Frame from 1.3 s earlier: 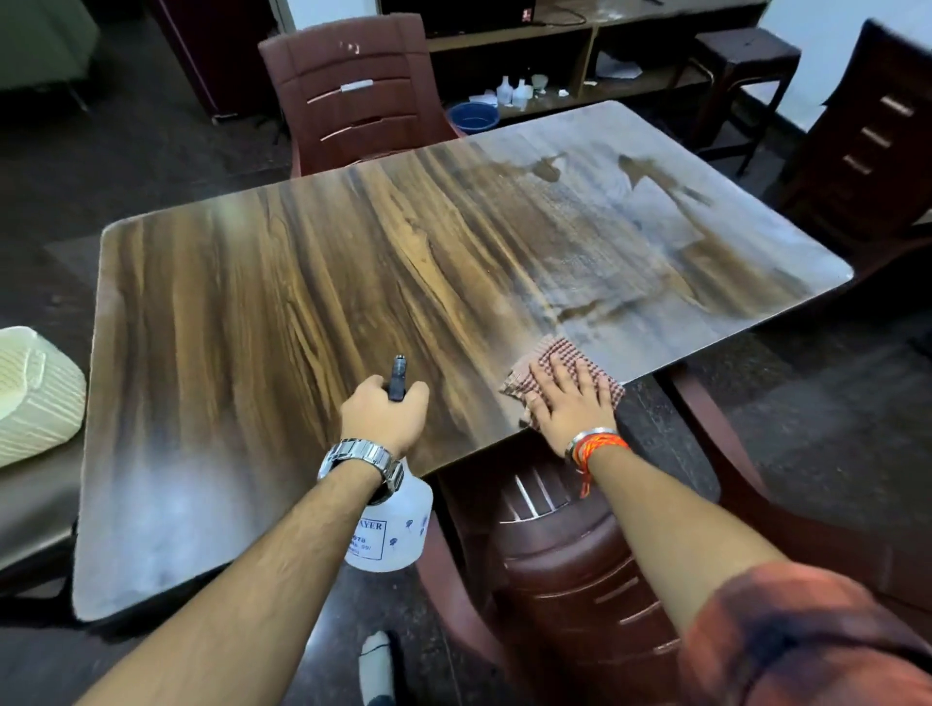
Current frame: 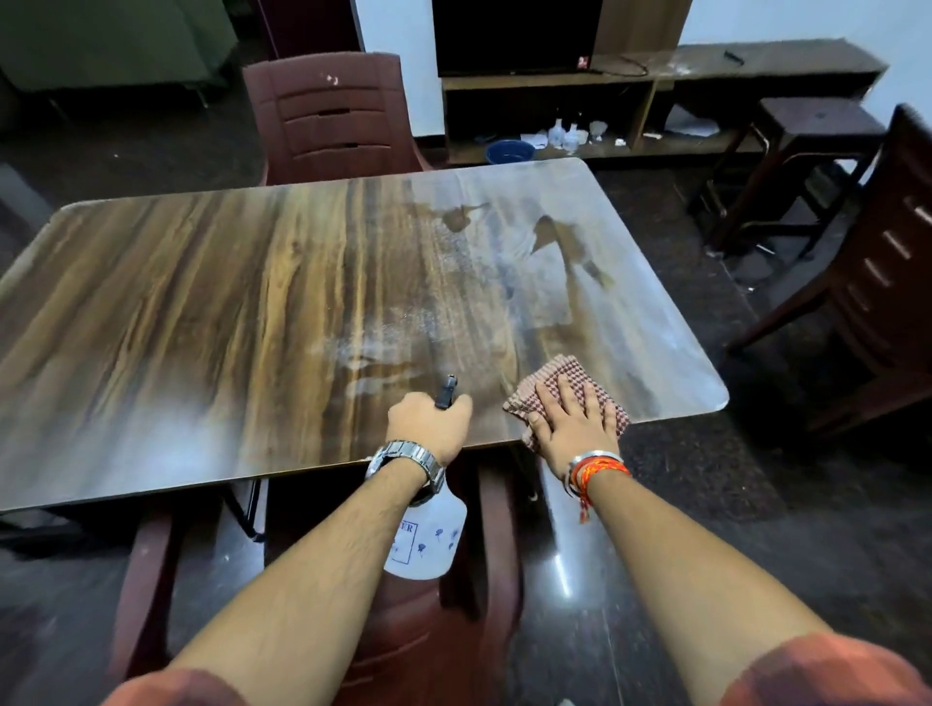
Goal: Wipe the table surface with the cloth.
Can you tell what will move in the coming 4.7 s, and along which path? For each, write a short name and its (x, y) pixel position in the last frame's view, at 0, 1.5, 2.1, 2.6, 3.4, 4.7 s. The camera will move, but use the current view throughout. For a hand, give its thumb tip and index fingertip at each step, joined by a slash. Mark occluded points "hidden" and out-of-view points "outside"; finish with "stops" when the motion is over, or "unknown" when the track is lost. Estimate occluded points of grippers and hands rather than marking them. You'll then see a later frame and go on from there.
white spray bottle with black nozzle: (428, 512) (408, 435) (549, 496) (662, 462) (744, 367) (769, 356)
red and white checkered cloth: (565, 400) (349, 313) (472, 397) (619, 383) (668, 337) (637, 360)
left hand: (461, 399)/(454, 427) (339, 361)/(346, 377) (455, 413)/(465, 434) (573, 384)/(574, 406) (658, 320)/(663, 336) (672, 347)/(691, 358)
right hand: (536, 413)/(543, 381) (342, 343)/(322, 328) (491, 434)/(451, 427) (646, 420)/(608, 414) (702, 354)/(673, 365) (688, 368)/(663, 394)

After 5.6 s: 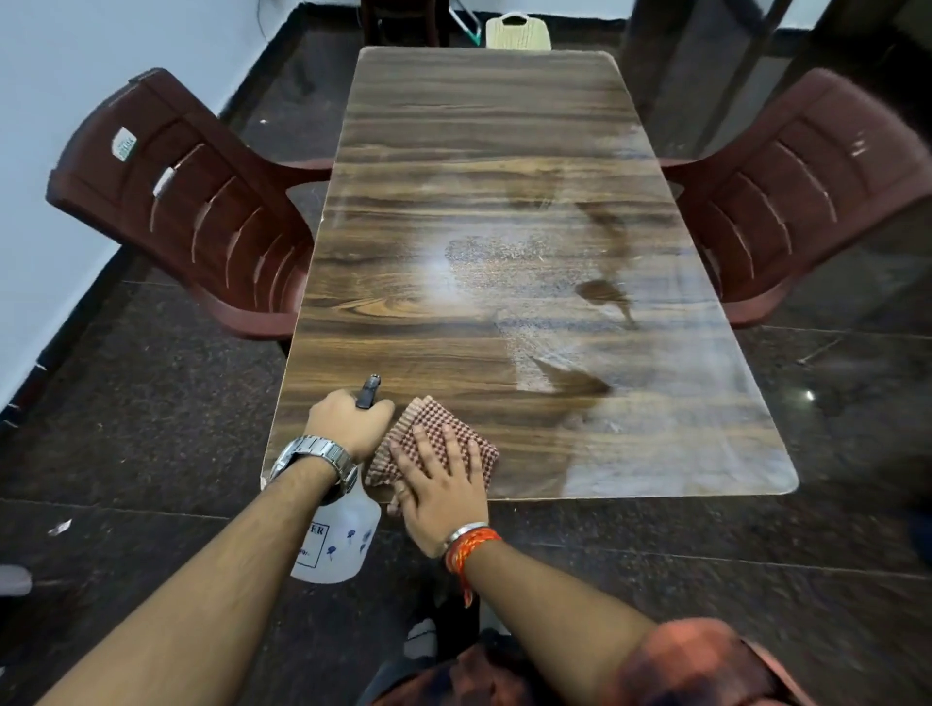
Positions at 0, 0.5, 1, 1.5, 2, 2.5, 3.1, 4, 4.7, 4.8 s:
white spray bottle with black nozzle: (341, 521) (389, 557) (503, 556) (619, 528) (591, 477) (646, 484) (740, 485) (823, 543) (784, 430) (767, 404)
red and white checkered cloth: (433, 447) (551, 446) (688, 436) (700, 431) (636, 376) (579, 329) (665, 422) (758, 461) (651, 282) (643, 275)
left hand: (385, 401)/(375, 425) (449, 449)/(431, 472) (550, 446)/(535, 467) (643, 414)/(627, 437) (594, 366)/(574, 386) (576, 385)/(582, 406) (648, 404)/(663, 422) (736, 455)/(726, 476) (705, 360)/(713, 372) (693, 338)/(695, 352)
right hand: (402, 482)/(397, 443) (513, 459)/(524, 424) (662, 453)/(661, 418) (673, 451)/(663, 415) (620, 408)/(605, 374) (598, 351)/(560, 341) (699, 442)/(664, 451) (797, 491)/(763, 500) (659, 305)/(631, 289) (655, 297)/(622, 284)

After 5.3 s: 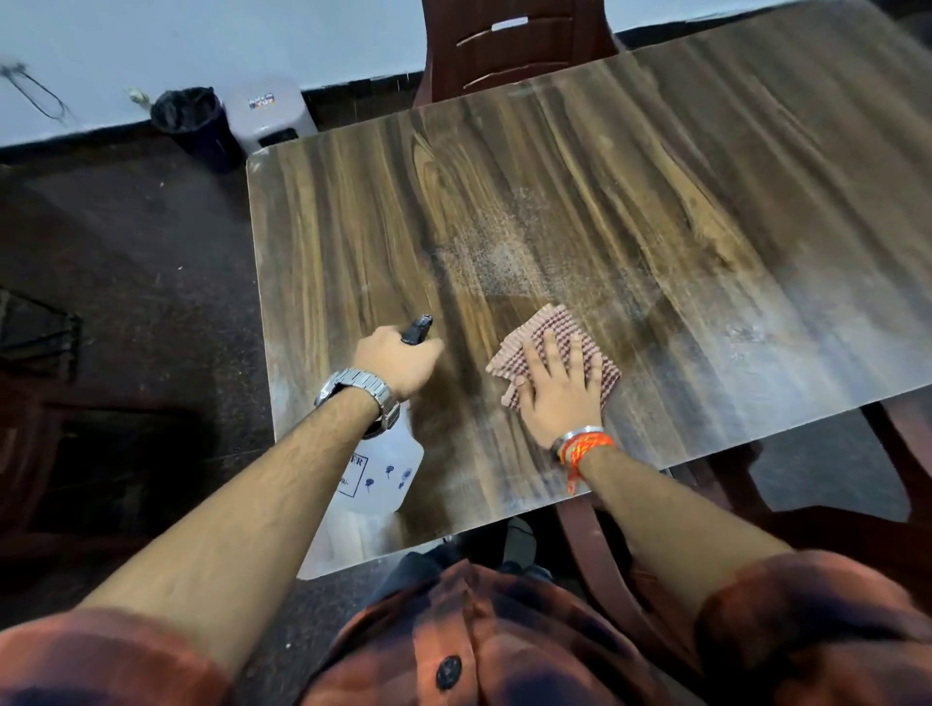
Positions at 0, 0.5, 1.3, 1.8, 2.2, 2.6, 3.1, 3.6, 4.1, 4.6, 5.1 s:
white spray bottle with black nozzle: (380, 454) (311, 476) (292, 596) outside outside (472, 705) (666, 599) (606, 515) (476, 411) (429, 359) (434, 355)
red and white checkered cloth: (552, 357) (469, 252) (359, 449) (520, 442) (371, 510) (631, 453) (772, 400) (717, 370) (699, 309) (578, 210) (592, 225)
left hand: (431, 345)/(417, 362) (338, 359)/(332, 376) (302, 449)/(302, 467) (307, 586)/(301, 601) (315, 620)/(304, 638) (501, 552)/(489, 576) (698, 465)/(686, 486) (661, 393)/(639, 415) (528, 310)/(520, 325) (471, 261)/(459, 279) (479, 258)/(468, 275)
right hand: (523, 385)/(531, 349) (441, 278)/(446, 251) (337, 510)/(322, 487) (478, 457)/(494, 418) (351, 554)/(330, 516) (608, 484)/(594, 442) (743, 420)/(735, 380) (677, 396)/(678, 359) (657, 303)/(682, 285) (545, 220)/(559, 195) (554, 238)/(569, 217)

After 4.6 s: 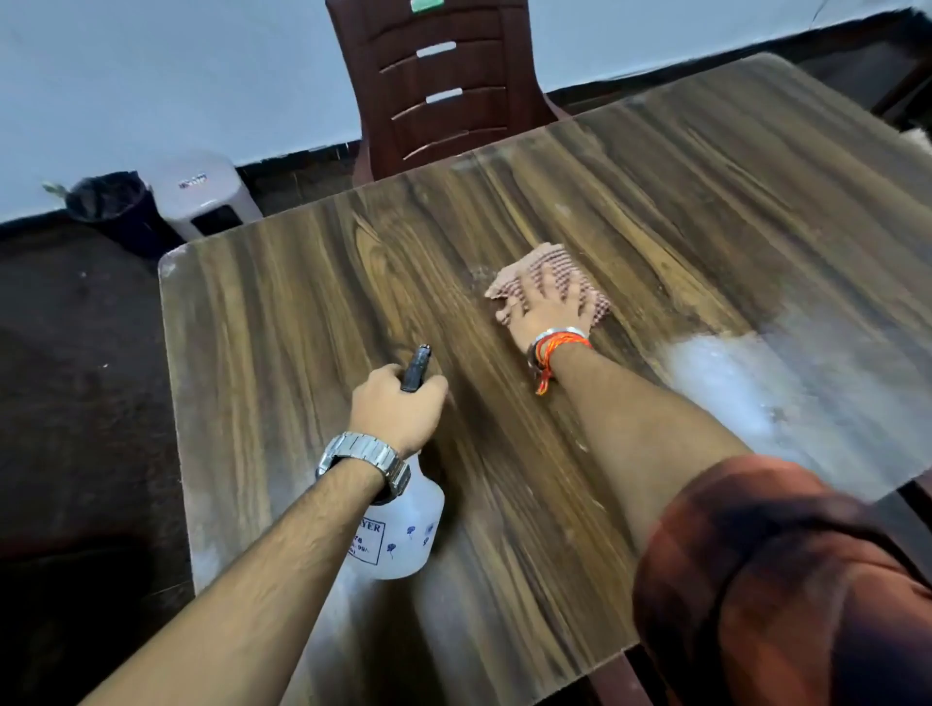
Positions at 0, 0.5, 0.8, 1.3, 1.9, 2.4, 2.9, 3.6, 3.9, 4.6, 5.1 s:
white spray bottle with black nozzle: (398, 509) (403, 506) (490, 556) (703, 640) outside outside outside outside outside outside outside
red and white checkered cloth: (548, 288) (565, 306) (556, 467) (704, 466) (773, 458) outside (842, 391) outside outside outside outside
left hand: (436, 376)/(425, 397) (446, 373)/(435, 392) (535, 409)/(524, 434) (734, 478)/(715, 500) (848, 539)/(815, 559) outside outside outside outside outside outside
right hand: (513, 303)/(523, 273) (526, 323)/(539, 296) (543, 523)/(522, 476) (702, 525)/(675, 478) (782, 517)/(755, 467) outside (888, 440)/(836, 405) outside outside outside outside

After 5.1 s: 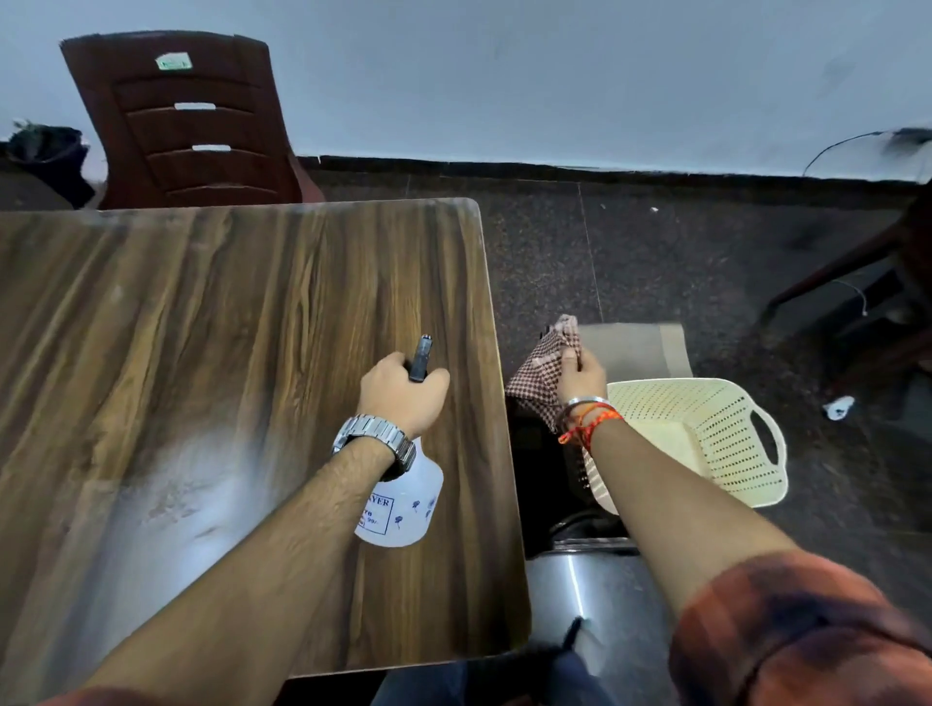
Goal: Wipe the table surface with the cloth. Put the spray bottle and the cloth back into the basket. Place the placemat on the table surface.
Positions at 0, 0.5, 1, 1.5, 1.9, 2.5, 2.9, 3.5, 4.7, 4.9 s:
white spray bottle with black nozzle: (400, 483) (614, 440) (683, 447) (636, 453) (634, 457) stops
red and white checkered cloth: (548, 373) (694, 412) (709, 451) (652, 466) (652, 467) (665, 460) (673, 467) stops
left hand: (434, 372)/(422, 386) (654, 351)/(631, 357) (709, 429)/(688, 398) (660, 453)/(634, 418) (651, 463)/(626, 416) (624, 438)/(627, 404) (654, 386)/(634, 352) (656, 352)/(622, 326) (588, 336)/(551, 323) (597, 331)/(579, 306)
right hand: (567, 351)/(559, 348) (755, 374)/(714, 387) (746, 439)/(734, 427) (692, 442)/(682, 435) (707, 457)/(699, 432) (699, 455)/(694, 432) (705, 411)/(702, 381) (676, 370)/(679, 340) (657, 336)/(676, 320) (655, 318)/(661, 305)

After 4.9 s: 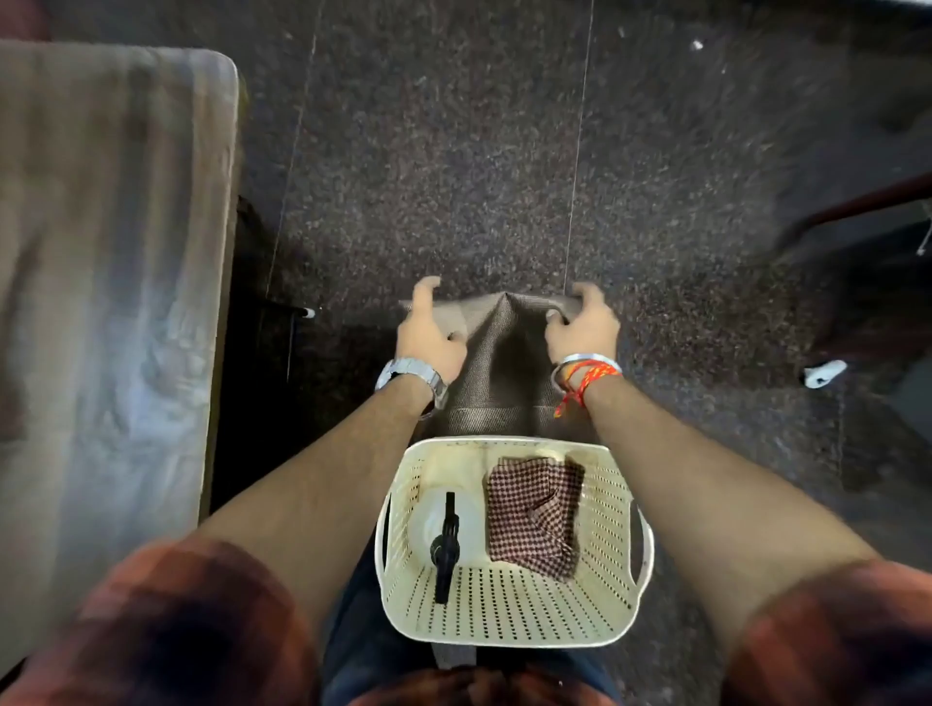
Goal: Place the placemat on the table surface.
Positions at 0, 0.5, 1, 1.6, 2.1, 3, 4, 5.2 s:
grey-brown woven placemat: (505, 357) (298, 333) outside outside outside outside outside outside
left hand: (450, 333)/(435, 283) (266, 332)/(188, 254) outside outside outside outside outside outside
right hand: (558, 311)/(578, 286) (308, 269)/(325, 198) outside outside outside outside outside outside

